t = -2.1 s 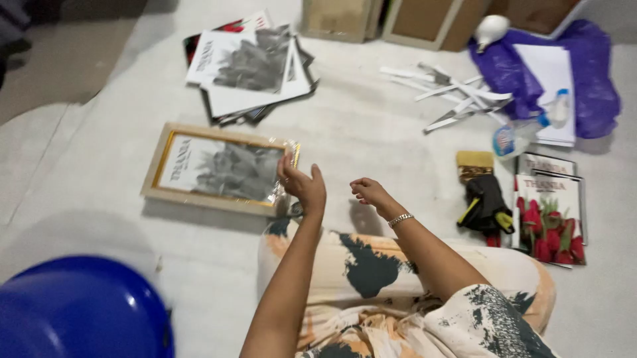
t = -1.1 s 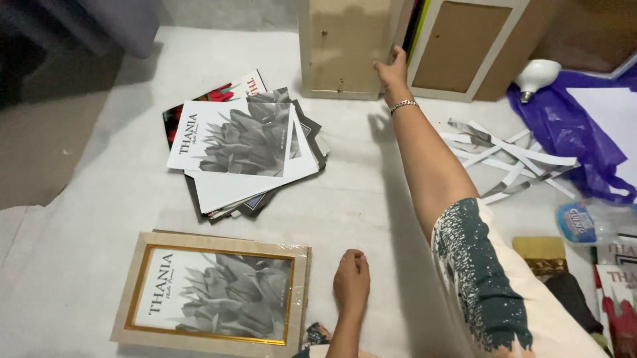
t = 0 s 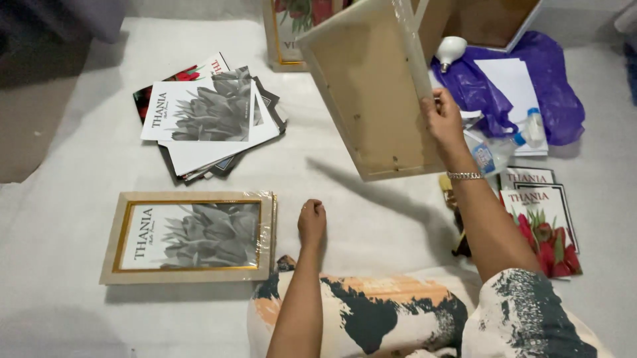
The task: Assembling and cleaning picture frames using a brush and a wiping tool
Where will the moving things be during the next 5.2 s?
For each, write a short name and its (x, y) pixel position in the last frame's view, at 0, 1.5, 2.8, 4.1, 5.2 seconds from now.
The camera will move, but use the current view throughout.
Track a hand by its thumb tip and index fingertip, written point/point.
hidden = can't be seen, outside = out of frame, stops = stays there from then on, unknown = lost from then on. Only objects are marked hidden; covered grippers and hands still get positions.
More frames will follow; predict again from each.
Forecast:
wooden picture frame with red tulip print: (376, 92) (397, 231) (385, 229) (389, 233) (389, 233)
wide paintbrush: (451, 195) (451, 195) (451, 195) (451, 195) (484, 216)
black and yellow wiping cloth: (462, 239) (462, 239) (462, 239) (516, 264) (526, 266)
left hand: (321, 207)/(321, 205) (309, 226)/(301, 215) (312, 243)/(302, 236) (308, 240)/(283, 239) (336, 229)/(321, 223)
right hand: (425, 99)/(425, 96) (469, 211)/(454, 218) (438, 230)/(437, 227) (484, 227)/(503, 219) (491, 208)/(504, 210)

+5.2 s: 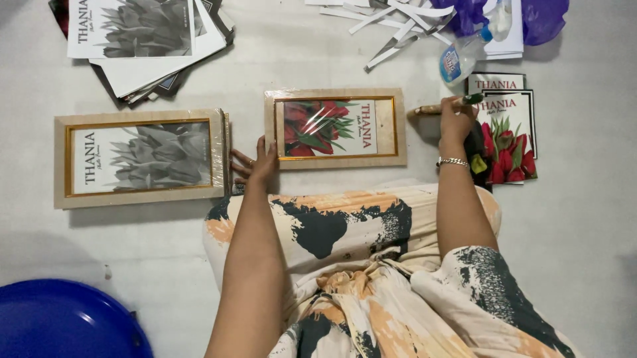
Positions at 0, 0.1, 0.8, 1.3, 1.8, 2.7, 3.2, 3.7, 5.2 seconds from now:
wide paintbrush: (440, 108) (442, 105) (385, 102) (382, 85) (348, 82) (279, 83) (283, 99) (392, 84) (404, 71)
left hand: (274, 131)/(263, 127) (273, 133)/(262, 129) (280, 141)/(267, 139) (280, 137)/(270, 136) (273, 140)/(267, 140) (272, 146)/(268, 147) (262, 138)/(270, 139) (262, 143)/(263, 144) (263, 143)/(267, 144)
right hand: (449, 99)/(461, 101) (449, 102)/(456, 94) (384, 105)/(391, 93) (384, 96)/(387, 85) (355, 88)/(357, 81) (292, 84)/(300, 78) (299, 109)/(295, 98) (410, 98)/(406, 88) (408, 73)/(415, 65)

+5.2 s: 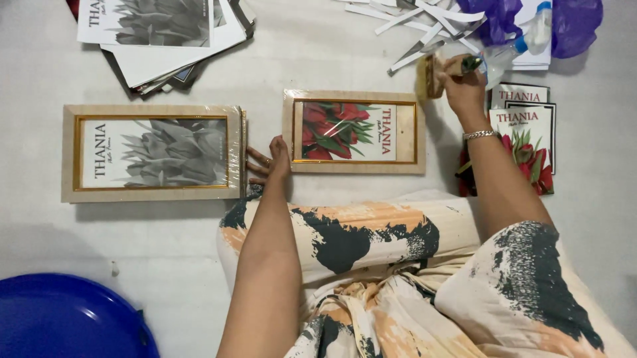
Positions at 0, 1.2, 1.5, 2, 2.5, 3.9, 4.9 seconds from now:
wide paintbrush: (445, 73) (284, 101) (304, 126) (302, 98) (308, 64) (382, 92) (419, 101)
left hand: (279, 133)/(281, 134) (273, 125)/(278, 124) (279, 130)/(282, 129) (272, 118)/(278, 121) (275, 123)/(276, 124) (264, 123)/(270, 124) (265, 132)/(264, 131)
right hand: (436, 71)/(445, 64) (293, 106)/(301, 94) (318, 124)/(320, 116) (309, 98)/(310, 91) (315, 65)/(320, 55) (387, 90)/(387, 83) (420, 104)/(420, 93)

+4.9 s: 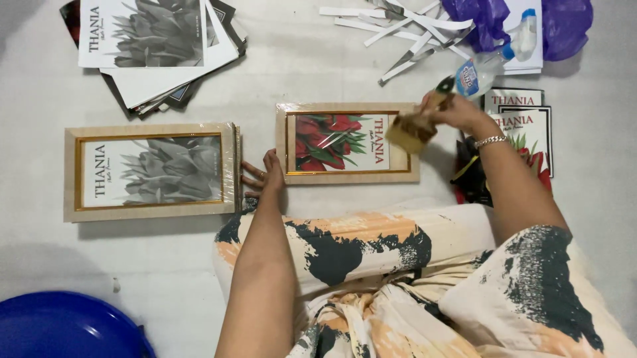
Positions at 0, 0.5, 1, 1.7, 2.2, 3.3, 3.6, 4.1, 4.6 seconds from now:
wide paintbrush: (420, 119) (448, 118) (449, 135) stops
clear spray bottle with blue label: (490, 65) (490, 65) (490, 65) (478, 116) (424, 162) (488, 64) (489, 78) stops
black and yellow wiping cloth: (470, 169) (470, 169) (470, 169) (470, 169) (470, 169) (470, 169) (486, 173) (398, 166) (336, 152)
left hand: (270, 151)/(269, 150) (271, 147)/(275, 147) (272, 149)/(274, 150) (267, 154)/(264, 152) (266, 151)/(267, 150) (269, 162)/(270, 156) (269, 160)/(266, 158) (279, 153)/(279, 151) (280, 157)/(281, 155)
right hand: (421, 119)/(421, 108) (443, 136)/(432, 134) (464, 117)/(463, 111) (489, 82)/(497, 64) (386, 147)/(398, 151) (490, 70)/(529, 46) (463, 177)/(484, 157) (391, 149)/(381, 130) (332, 167)/(319, 148)

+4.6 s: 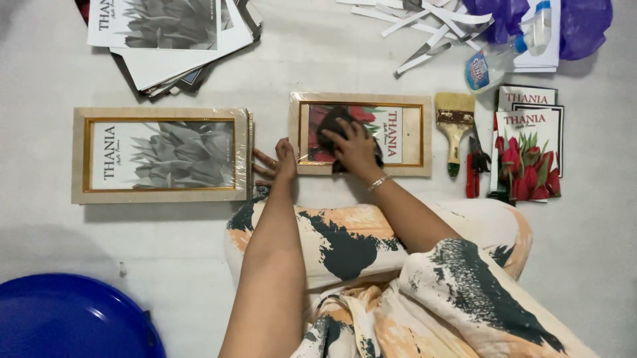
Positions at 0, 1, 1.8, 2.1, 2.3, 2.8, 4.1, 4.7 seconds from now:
black and yellow wiping cloth: (343, 134) (383, 163) (322, 116) (322, 161) (321, 158) (314, 132) (382, 106) (416, 113)
right hand: (337, 151)/(324, 131) (390, 167)/(378, 157) (320, 112)/(312, 106) (321, 173)/(308, 167) (318, 166)/(308, 161) (313, 144)/(301, 131) (379, 115)/(369, 96) (411, 116)/(400, 101)

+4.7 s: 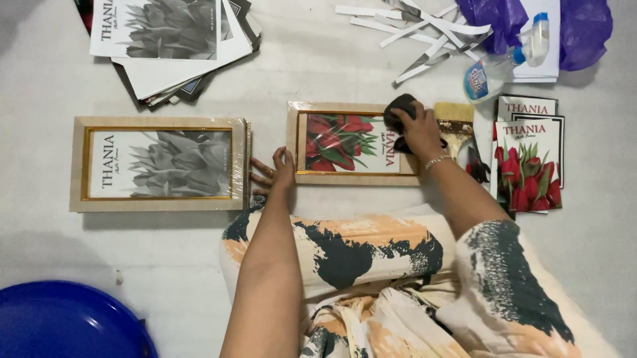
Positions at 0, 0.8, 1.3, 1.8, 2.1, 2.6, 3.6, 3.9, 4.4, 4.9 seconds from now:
black and yellow wiping cloth: (402, 118) (412, 119) (420, 147) (344, 121) (306, 133) (400, 140) (408, 149) (322, 146) (385, 160) (328, 161)
right hand: (404, 123)/(392, 109) (413, 125)/(406, 110) (423, 155)/(416, 140) (322, 122)/(333, 107) (302, 141)/(289, 133) (393, 143)/(395, 124) (409, 160)/(395, 144) (318, 160)/(306, 140) (396, 170)/(377, 162) (332, 176)/(315, 166)

